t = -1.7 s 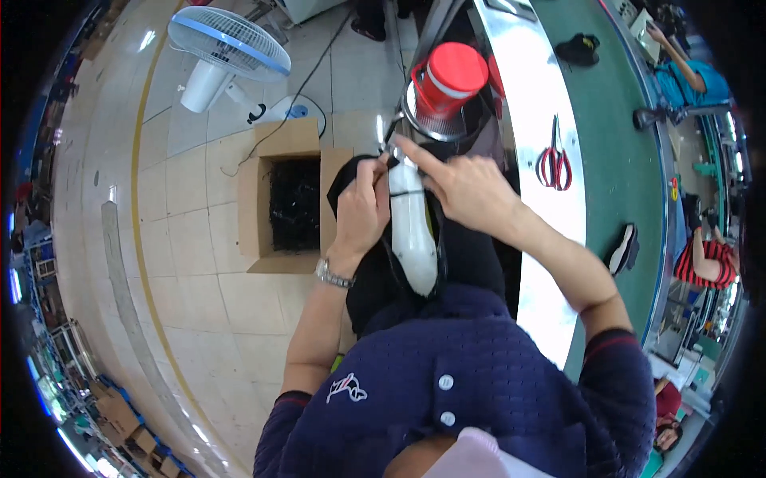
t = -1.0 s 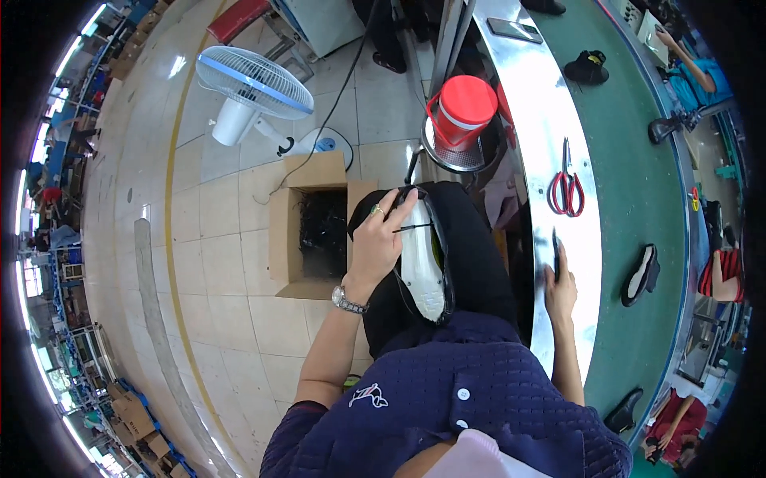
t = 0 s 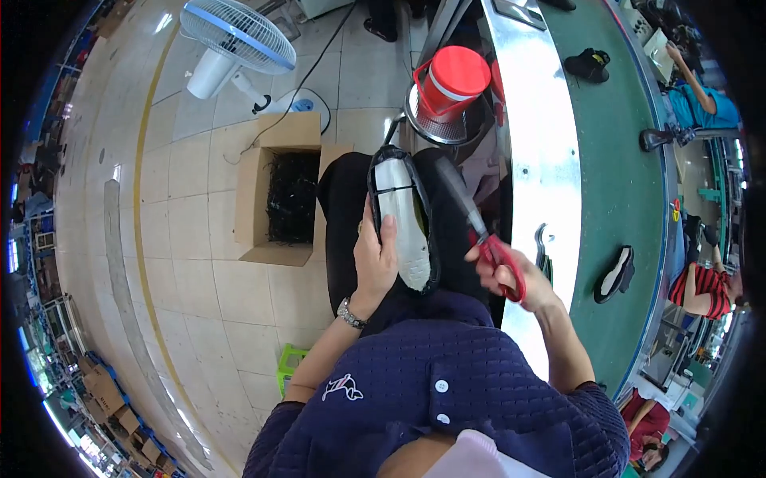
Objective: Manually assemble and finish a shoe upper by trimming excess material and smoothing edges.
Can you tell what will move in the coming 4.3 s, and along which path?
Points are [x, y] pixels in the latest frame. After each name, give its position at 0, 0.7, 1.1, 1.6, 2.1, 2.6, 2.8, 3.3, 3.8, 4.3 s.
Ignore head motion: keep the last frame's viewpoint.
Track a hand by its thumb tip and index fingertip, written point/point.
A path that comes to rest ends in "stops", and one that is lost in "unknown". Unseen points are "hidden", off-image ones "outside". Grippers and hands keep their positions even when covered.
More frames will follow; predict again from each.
black boot with white insole: [402, 220] [400, 224] [396, 220] [395, 224] [442, 193] [442, 152] [443, 159] [442, 162] [433, 156] [434, 155]
green-handled lasting pliers: [542, 253] [542, 253] [542, 253] [549, 245] [552, 247] [552, 206] [538, 172] [523, 168] [527, 124] [516, 135]
red-handled scissors: [482, 235] [499, 214] [543, 174] stops
thin black string: [394, 189] [301, 180] [245, 178] hidden hidden hidden hidden hidden hidden hidden
left hand: [389, 218]/[370, 194] [386, 191]/[377, 178] [262, 182]/[252, 168] [398, 170]/[401, 149] [425, 173]/[423, 141] [461, 128]/[450, 125] [460, 147]/[450, 126] [448, 186]/[452, 137] [448, 177]/[452, 141] [452, 175]/[452, 138]
right hand: [493, 271]/[473, 254] [485, 223]/[489, 239] [548, 187]/[558, 178] [532, 252]/[553, 241] [536, 258]/[548, 248] [515, 220]/[517, 191] [496, 182]/[493, 144] [492, 192]/[492, 155] [492, 150]/[500, 111] [489, 154]/[493, 117]

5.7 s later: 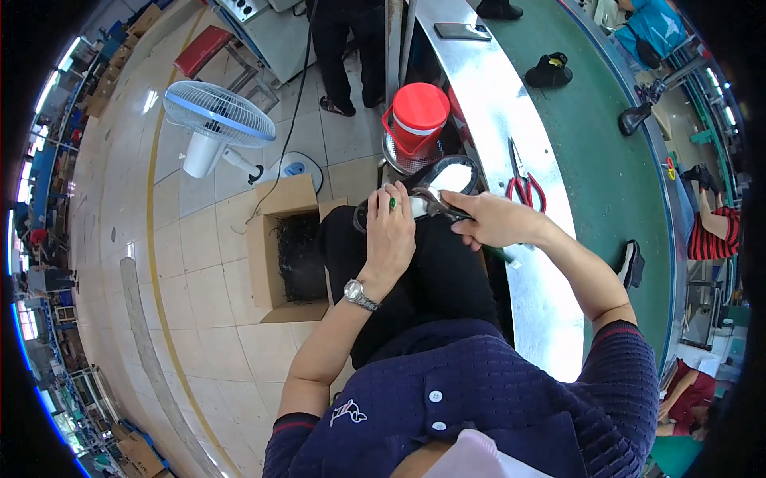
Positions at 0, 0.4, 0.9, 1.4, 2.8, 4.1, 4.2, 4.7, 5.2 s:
black boot with white insole: [419, 197] [416, 198] [412, 198] [416, 198] [389, 259] [385, 261] stops
green-handled lasting pliers: [451, 212] [416, 180] [408, 182] [393, 181] [389, 280] [361, 219] [366, 219] [358, 244] [381, 261]
left hand: [406, 223]/[397, 183] [406, 220]/[400, 190] [393, 220]/[385, 190] [393, 227]/[382, 193] [371, 289]/[362, 268] [373, 250]/[366, 224] [374, 252]/[366, 225] [383, 270]/[366, 231] [357, 269]/[362, 238]
right hand: [453, 229]/[440, 200] [436, 210]/[425, 161] [431, 213]/[419, 162] [418, 221]/[399, 171] [419, 291]/[377, 268] [386, 234]/[342, 209] [391, 232]/[353, 206] [391, 259]/[347, 231] [415, 265]/[374, 246]

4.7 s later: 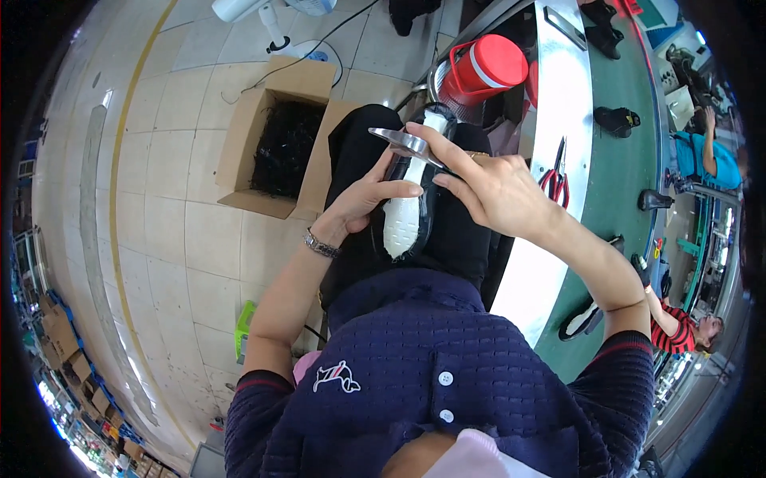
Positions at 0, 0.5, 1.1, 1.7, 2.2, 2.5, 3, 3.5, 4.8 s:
black boot with white insole: [414, 184] [418, 187] [426, 183] [423, 182] [423, 182] [419, 183] [418, 180] [414, 180] [434, 215]
green-handled lasting pliers: [419, 151] [426, 181] [434, 225] [408, 197] [424, 228] [378, 273] [390, 255] [399, 194] [478, 273]
left hand: [419, 191]/[403, 143] [392, 178]/[397, 148] [410, 191]/[402, 157] [415, 227]/[399, 167] [391, 197]/[396, 166] [409, 215]/[393, 167] [419, 250]/[421, 228] [418, 259]/[415, 234] [444, 197]/[429, 175]
right hand: [445, 184]/[419, 130] [459, 203]/[428, 162] [471, 237]/[423, 210] [459, 222]/[406, 181] [476, 230]/[419, 219] [455, 251]/[385, 236] [446, 258]/[386, 242] [445, 217]/[409, 173] [470, 258]/[461, 283]

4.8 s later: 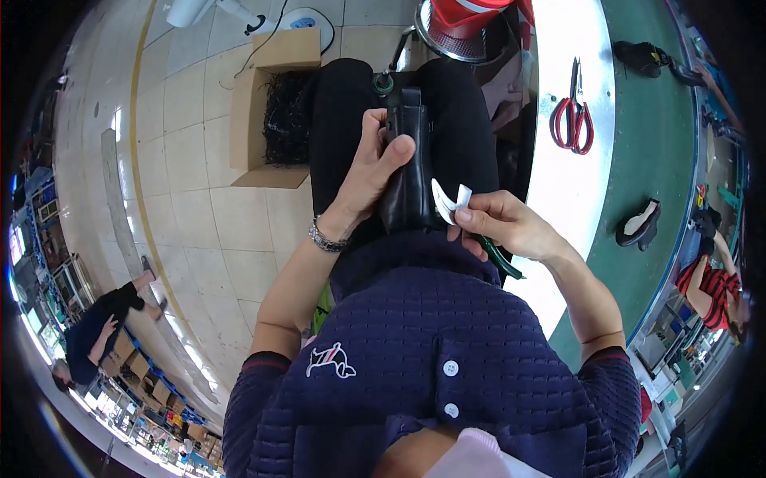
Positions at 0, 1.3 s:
black boot with white insole: [408, 165] [481, 133]
green-handled lasting pliers: [473, 228] [600, 223]
left hand: [406, 143]/[403, 119] [420, 30]/[524, 85]
right hand: [456, 212]/[454, 241] [533, 246]/[553, 150]

